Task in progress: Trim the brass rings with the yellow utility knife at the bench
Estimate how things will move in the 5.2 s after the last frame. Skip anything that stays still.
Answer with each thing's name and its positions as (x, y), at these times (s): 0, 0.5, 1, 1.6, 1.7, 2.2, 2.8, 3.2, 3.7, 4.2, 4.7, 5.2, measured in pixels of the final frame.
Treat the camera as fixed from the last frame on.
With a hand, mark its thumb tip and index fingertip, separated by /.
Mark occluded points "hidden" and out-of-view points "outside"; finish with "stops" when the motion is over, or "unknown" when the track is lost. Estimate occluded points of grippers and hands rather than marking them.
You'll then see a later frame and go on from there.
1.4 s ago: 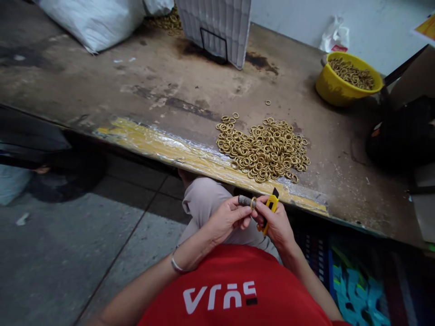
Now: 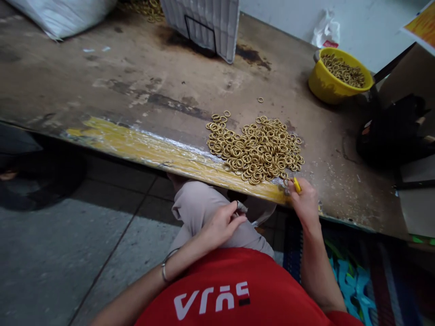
yellow utility knife: (297, 186) (267, 211) (262, 217) (253, 218) (253, 219) (260, 185) (265, 178) (264, 197) (252, 213) (276, 189) (276, 192) (265, 204)
brass ring: hidden hidden hidden hidden hidden hidden (252, 179) (242, 200) (245, 203) (250, 217) hidden hidden
brass ring: hidden hidden hidden hidden hidden hidden hidden hidden hidden hidden (255, 194) (244, 206)
left hand: (245, 217)/(240, 220) (250, 219)/(248, 216) (251, 218)/(244, 217) (244, 218)/(242, 218) (243, 220)/(241, 221) (240, 218)/(240, 219) (239, 199)/(238, 202) (242, 206)/(242, 208) (246, 212)/(242, 217) (247, 224)/(240, 234) (243, 211)/(241, 209) (244, 212)/(244, 212)
right hand: (287, 183)/(284, 182) (252, 204)/(252, 207) (253, 212)/(248, 215) (255, 211)/(249, 211) (255, 210)/(250, 211) (263, 186)/(256, 181) (255, 175)/(252, 179) (248, 195)/(245, 200) (253, 206)/(250, 208) (274, 188)/(270, 186) (258, 190)/(261, 198) (249, 201)/(252, 212)

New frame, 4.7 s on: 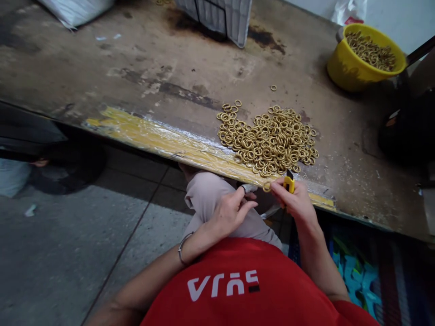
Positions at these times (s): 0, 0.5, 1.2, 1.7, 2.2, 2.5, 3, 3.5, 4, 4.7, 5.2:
yellow utility knife: (289, 186) (277, 198) (285, 189) (266, 174) (285, 183) (276, 194) (265, 203) (272, 203) (271, 204) (260, 208) (269, 181)
brass ring: (267, 187) (256, 199) (265, 222) hidden hidden hidden hidden hidden hidden hidden hidden
brass ring: hidden hidden hidden hidden (260, 185) (254, 195) (255, 193) (252, 205) (249, 203) (253, 200) (256, 210)
left hand: (254, 203)/(252, 201) (256, 205)/(255, 205) (259, 226)/(256, 228) (251, 213)/(242, 215) (249, 191)/(246, 192) (255, 198)/(252, 201) (255, 206)/(250, 211) (251, 215)/(250, 217) (251, 206)/(244, 209) (251, 210)/(249, 211) (256, 215)/(247, 217)
right hand: (271, 183)/(273, 191) (262, 194)/(264, 205) (281, 190)/(277, 190) (272, 177)/(267, 174) (268, 177)/(266, 184) (259, 190)/(255, 193) (269, 195)/(263, 195) (256, 201)/(251, 201) (252, 203)/(252, 204) (262, 203)/(254, 203) (277, 183)/(268, 175)

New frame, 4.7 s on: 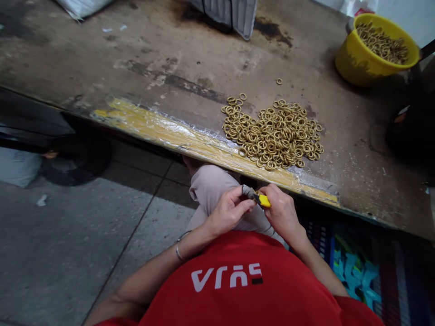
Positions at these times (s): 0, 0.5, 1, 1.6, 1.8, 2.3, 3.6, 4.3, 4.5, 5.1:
yellow utility knife: (264, 201) (273, 175) (291, 173) (269, 191) (267, 193) (281, 188) (264, 198) (262, 198) (288, 180) (277, 177)
brass ring: (257, 193) (260, 203) hidden hidden hidden hidden hidden hidden hidden hidden
brass ring: hidden hidden hidden (257, 183) (260, 183) (257, 194) (256, 191) (255, 191) (258, 208) hidden
left hand: (254, 201)/(253, 203) (259, 207)/(251, 209) (253, 184)/(247, 187) (259, 188)/(256, 190) (259, 192)/(256, 194) (254, 206)/(252, 210) (258, 201)/(254, 199) (254, 203)/(252, 204) (257, 212)/(252, 216) (254, 192)/(250, 193)
right hand: (265, 196)/(257, 196) (280, 177)/(272, 169) (280, 168)/(274, 168) (265, 185)/(258, 182) (267, 189)/(259, 187) (266, 187)/(258, 190) (266, 198)/(257, 192) (268, 194)/(260, 190) (284, 181)/(277, 176) (263, 176)/(264, 183)

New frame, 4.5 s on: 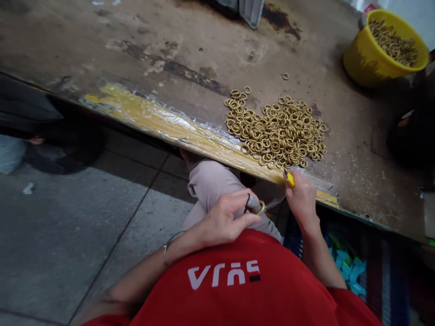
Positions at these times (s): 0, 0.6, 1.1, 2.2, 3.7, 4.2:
yellow utility knife: (290, 179) (280, 176) (271, 193) (277, 161) (262, 194) (286, 155)
brass ring: hidden hidden hidden hidden (256, 186) (258, 196)
left hand: (259, 212)/(254, 216) (256, 190)/(251, 191) (259, 191)/(256, 195) (255, 195)/(252, 193) (256, 196)/(254, 198) (255, 201)/(250, 204)
right hand: (285, 180)/(279, 175) (265, 175)/(266, 182) (265, 191)/(263, 194) (277, 162)/(270, 159) (263, 186)/(260, 188) (284, 156)/(279, 150)

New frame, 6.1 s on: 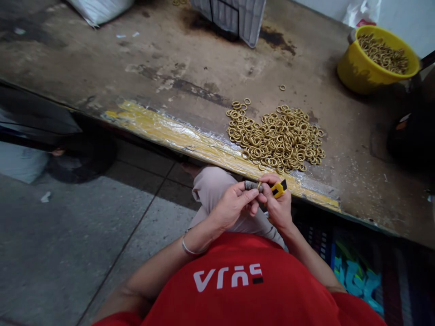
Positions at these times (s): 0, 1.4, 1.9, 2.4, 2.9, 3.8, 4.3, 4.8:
yellow utility knife: (277, 190) (281, 196) (279, 202) (264, 203) (261, 172) (266, 189) (276, 195) (265, 201)
brass ring: (260, 186) (262, 192) (258, 195) (257, 192) (257, 208) hidden hidden hidden
brass ring: hidden hidden hidden hidden hidden (250, 186) (258, 193) (259, 192)
left hand: (262, 190)/(259, 194) (256, 199)/(251, 196) (259, 200)/(255, 203) (255, 204)/(255, 203) (256, 215)/(248, 215) (246, 191)/(248, 188) (258, 198)/(251, 205) (261, 199)/(254, 203)
right hand: (265, 183)/(260, 183) (268, 193)/(265, 193) (267, 198)/(262, 196) (268, 199)/(259, 196) (265, 171)/(258, 167) (252, 184)/(255, 187) (260, 189)/(256, 187) (269, 200)/(261, 197)

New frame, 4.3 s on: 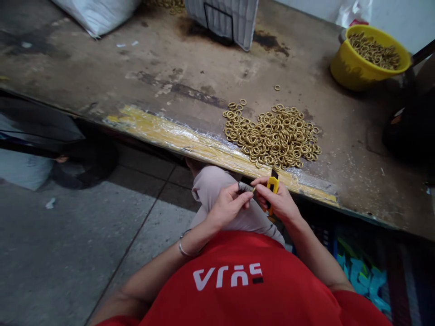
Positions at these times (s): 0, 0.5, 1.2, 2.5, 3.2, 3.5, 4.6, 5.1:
yellow utility knife: (272, 190) (262, 198) (263, 164) (256, 193) (257, 169) (267, 179) (265, 171) (269, 180)
brass ring: hidden hidden hidden hidden hidden (246, 183) (253, 201) hidden
left hand: (254, 194)/(248, 201) (257, 195)/(251, 200) (253, 202)/(244, 205) (247, 191)/(247, 194) (254, 204)/(243, 203) (242, 183)/(241, 187) (255, 209)/(246, 207) (245, 184)/(246, 185)
right hand: (256, 184)/(253, 184) (266, 196)/(259, 194) (269, 164)/(260, 159) (255, 190)/(255, 194) (263, 170)/(259, 169) (252, 178)/(252, 185) (270, 172)/(265, 169) (253, 177)/(254, 183)

